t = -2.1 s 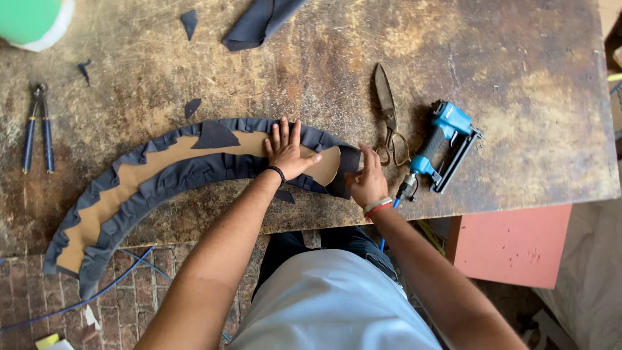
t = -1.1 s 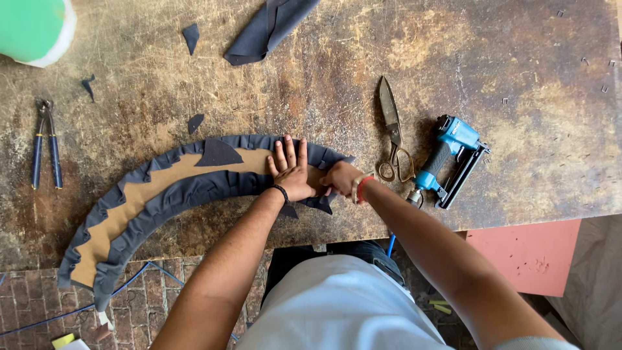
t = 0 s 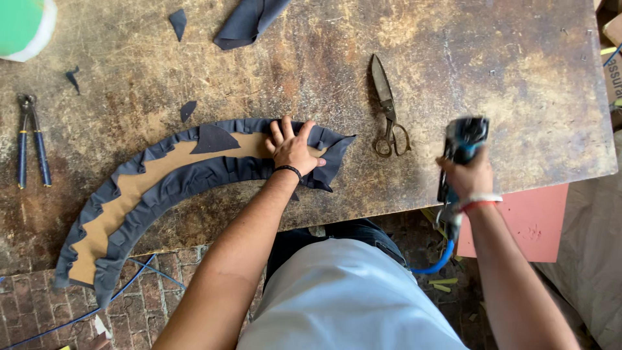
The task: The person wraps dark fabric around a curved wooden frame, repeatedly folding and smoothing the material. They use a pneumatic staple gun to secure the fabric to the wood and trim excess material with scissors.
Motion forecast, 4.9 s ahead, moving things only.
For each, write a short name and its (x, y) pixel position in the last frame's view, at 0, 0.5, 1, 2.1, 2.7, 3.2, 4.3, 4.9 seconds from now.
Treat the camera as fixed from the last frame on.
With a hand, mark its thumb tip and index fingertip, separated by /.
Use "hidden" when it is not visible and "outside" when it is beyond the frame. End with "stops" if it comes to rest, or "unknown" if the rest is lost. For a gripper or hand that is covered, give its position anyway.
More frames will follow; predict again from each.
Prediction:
curved wooden frame wrapped in dark fabric: (180, 156) (180, 156) (187, 163) (192, 172) stops
blue pneumatic staple gun: (463, 157) (355, 175) (389, 201) (322, 265) (324, 252) (340, 277) (344, 272) (343, 266)
left hand: (323, 165)/(311, 124) (322, 157)/(314, 120) (319, 208)/(312, 179) (325, 211)/(328, 207) (325, 211)/(327, 208) (326, 233)/(327, 222) (335, 236)/(327, 211) (335, 228)/(320, 213)
right hand: (440, 161)/(463, 150) (361, 193)/(370, 188) (382, 220)/(392, 223) (306, 275)/(313, 279) (308, 265)/(315, 267) (322, 286)/(327, 287) (325, 281)/(329, 283) (325, 277)/(331, 277)

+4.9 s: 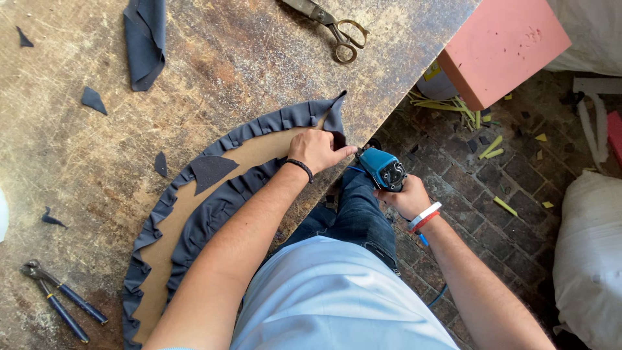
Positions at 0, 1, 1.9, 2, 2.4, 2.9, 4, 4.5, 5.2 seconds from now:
curved wooden frame wrapped in dark fabric: (190, 201) (185, 198) (184, 200) (184, 200) (183, 200) (183, 201) (182, 197) (168, 189) (159, 199)
blue pneumatic staple gun: (382, 170) (377, 170) (365, 155) (365, 153) (361, 156) (363, 167) (399, 107) (339, 54) (268, 114)
left hand: (350, 148)/(327, 149) (334, 148)/(321, 151) (333, 142)/(330, 143) (332, 141)/(328, 144) (330, 152)/(319, 150) (318, 145)/(314, 145) (313, 114)/(313, 114) (325, 111)/(316, 120) (324, 129)/(322, 140)
right hand: (376, 195)/(382, 192) (373, 194)/(380, 188) (370, 177)/(373, 169) (370, 176)/(372, 167) (363, 180)/(367, 171) (361, 191)/(367, 185) (398, 132)/(407, 119) (347, 76)/(356, 67) (295, 139)/(262, 100)

